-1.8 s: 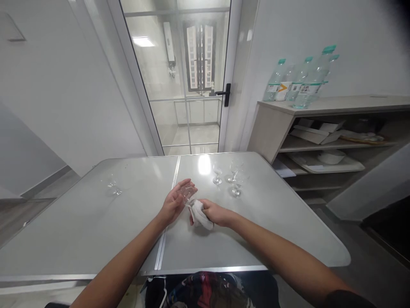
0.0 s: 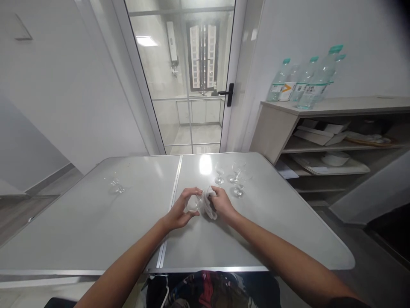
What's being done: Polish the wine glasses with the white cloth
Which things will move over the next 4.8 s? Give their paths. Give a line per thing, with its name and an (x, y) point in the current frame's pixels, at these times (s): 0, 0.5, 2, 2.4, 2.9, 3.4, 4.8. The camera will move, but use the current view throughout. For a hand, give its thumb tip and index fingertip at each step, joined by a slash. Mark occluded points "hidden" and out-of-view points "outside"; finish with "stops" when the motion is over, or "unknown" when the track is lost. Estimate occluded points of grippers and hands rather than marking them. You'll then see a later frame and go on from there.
white cloth: (208, 205) (206, 203) hidden hidden hidden (202, 205) (202, 215)
clear wine glass: (193, 204) (198, 202) (200, 191) (225, 181) (226, 179) (227, 187) (227, 187)
left hand: (198, 213)/(198, 194) (198, 215)/(196, 194) (201, 198)/(191, 179) (195, 192)/(189, 184) (196, 192)/(192, 187) (202, 205)/(207, 200) (130, 170)/(92, 172)
right hand: (209, 199)/(206, 198) (207, 195)/(207, 198) (204, 221)/(197, 208) (222, 206)/(219, 197) (224, 203)/(222, 195) (208, 197)/(205, 196) (202, 211)/(200, 205)

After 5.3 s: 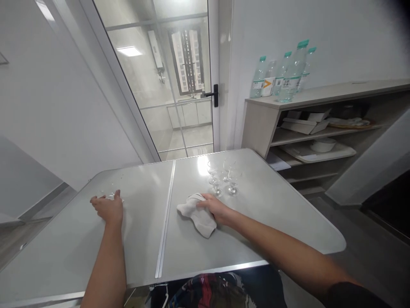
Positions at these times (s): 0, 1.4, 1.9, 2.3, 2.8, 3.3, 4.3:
white cloth: (199, 216) (193, 209) (192, 210) (191, 212) (190, 210) stops
clear wine glass: (109, 192) (185, 204) (186, 207) (188, 207) (189, 203) (189, 202) (189, 205)
left hand: (120, 192)/(98, 196) (188, 216)/(190, 198) (189, 218)/(191, 198) (190, 212)/(193, 203) (188, 210)/(192, 197) (187, 210)/(192, 197) (187, 204)/(188, 209)
right hand: (197, 207)/(194, 203) (201, 225)/(184, 199) (202, 219)/(181, 206) (193, 209)/(186, 191) (192, 203)/(188, 188) (194, 200)/(189, 189) (194, 203)/(187, 191)

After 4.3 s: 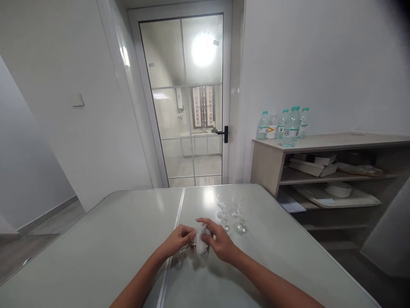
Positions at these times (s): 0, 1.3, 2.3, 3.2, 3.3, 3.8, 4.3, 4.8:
white cloth: (202, 242) (209, 231) (206, 231) (207, 223) (207, 224) (195, 234) (209, 243) (202, 262)
clear wine glass: (199, 237) (202, 230) (202, 227) (207, 227) (208, 228) (211, 235) (214, 222) (196, 237)
left hand: (197, 235)/(196, 243) (192, 230)/(186, 234) (192, 226)/(186, 230) (199, 237)/(196, 241) (201, 239)/(196, 245) (204, 244)/(198, 246) (204, 244)/(208, 233) (191, 238)/(198, 224)
right hand: (204, 235)/(198, 222) (210, 235)/(200, 235) (213, 237)/(206, 209) (210, 222)/(214, 213) (209, 225)/(214, 214) (204, 243)/(206, 223) (204, 232)/(206, 225) (197, 254)/(198, 248)

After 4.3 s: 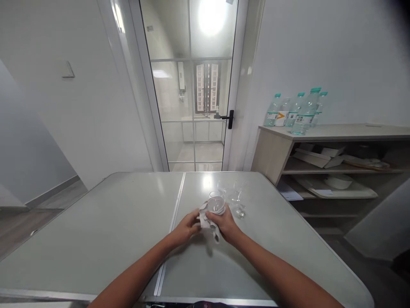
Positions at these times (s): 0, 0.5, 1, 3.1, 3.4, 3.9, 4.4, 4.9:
white cloth: (209, 225) (201, 242) (201, 221) hidden (203, 239) (198, 244) stops
clear wine glass: (215, 206) (197, 219) (194, 213) (193, 215) (187, 205) (200, 202) (206, 196) (208, 200)
left hand: (204, 226)/(208, 216) (192, 220)/(199, 208) (188, 211)/(193, 200) (195, 226)/(192, 204) (192, 208)/(186, 193) (206, 201)/(201, 190) (214, 195)/(207, 183) (197, 212)/(189, 220)
right hand: (205, 215)/(207, 208) (198, 234)/(198, 229) (196, 225)/(199, 222) unknown

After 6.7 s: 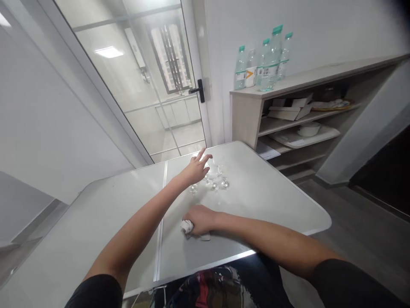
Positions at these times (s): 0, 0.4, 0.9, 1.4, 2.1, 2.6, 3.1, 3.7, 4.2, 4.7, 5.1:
white cloth: (188, 227) (187, 226) (188, 226) (188, 226) (191, 228) (192, 228) (192, 227) (186, 208) (187, 208) (186, 208) (180, 208)
bunch of clear wine glasses: (216, 175) (216, 175) (211, 177) (198, 180) (133, 196) (114, 208) stops
clear wine glass: hidden hidden hidden hidden hidden hidden hidden (121, 214) (122, 212) (130, 212) (145, 204)
left hand: (209, 168)/(212, 160) (209, 169)/(218, 164) (209, 170)/(217, 170) (193, 172)/(201, 171) (121, 191)/(131, 186) (104, 207)/(111, 199) (94, 203)/(92, 194) (131, 219)/(119, 219) (129, 214)/(122, 213) (132, 210)/(129, 210) (151, 207)/(146, 205)
right hand: (190, 234)/(190, 229) (190, 234)/(190, 228) (190, 234)/(191, 228) (190, 234)/(191, 228) (192, 232)/(194, 231) (188, 232)/(195, 233) (189, 232)/(194, 233) (186, 204)/(183, 198) (188, 208)/(188, 197) (188, 198)/(186, 195) (184, 205)/(187, 200)

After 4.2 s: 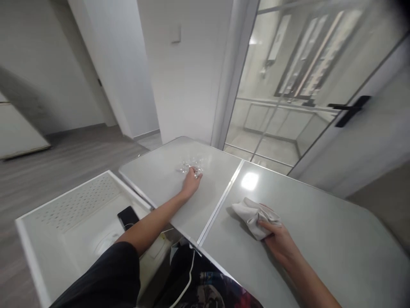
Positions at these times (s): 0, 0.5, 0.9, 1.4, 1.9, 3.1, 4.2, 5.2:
white cloth: (256, 217) (253, 215) (250, 211) (269, 212) (273, 208) (258, 207) (262, 207) (255, 207)
clear wine glass: (198, 169) (205, 175) (220, 179) (246, 192) (250, 194) (252, 200) (254, 199) (250, 199)
left hand: (201, 174)/(197, 170) (208, 175)/(204, 173) (223, 185)/(218, 180) (247, 198)/(244, 188) (246, 199)/(246, 190) (242, 200)/(251, 195) (246, 194)/(240, 192) (239, 184)/(237, 189)
right hand: (260, 219)/(260, 208) (265, 210)/(259, 205) (259, 214)/(260, 210) (274, 202)/(277, 199) (291, 204)/(289, 200) (264, 217)/(263, 197) (265, 205)/(269, 193) (258, 211)/(258, 197)

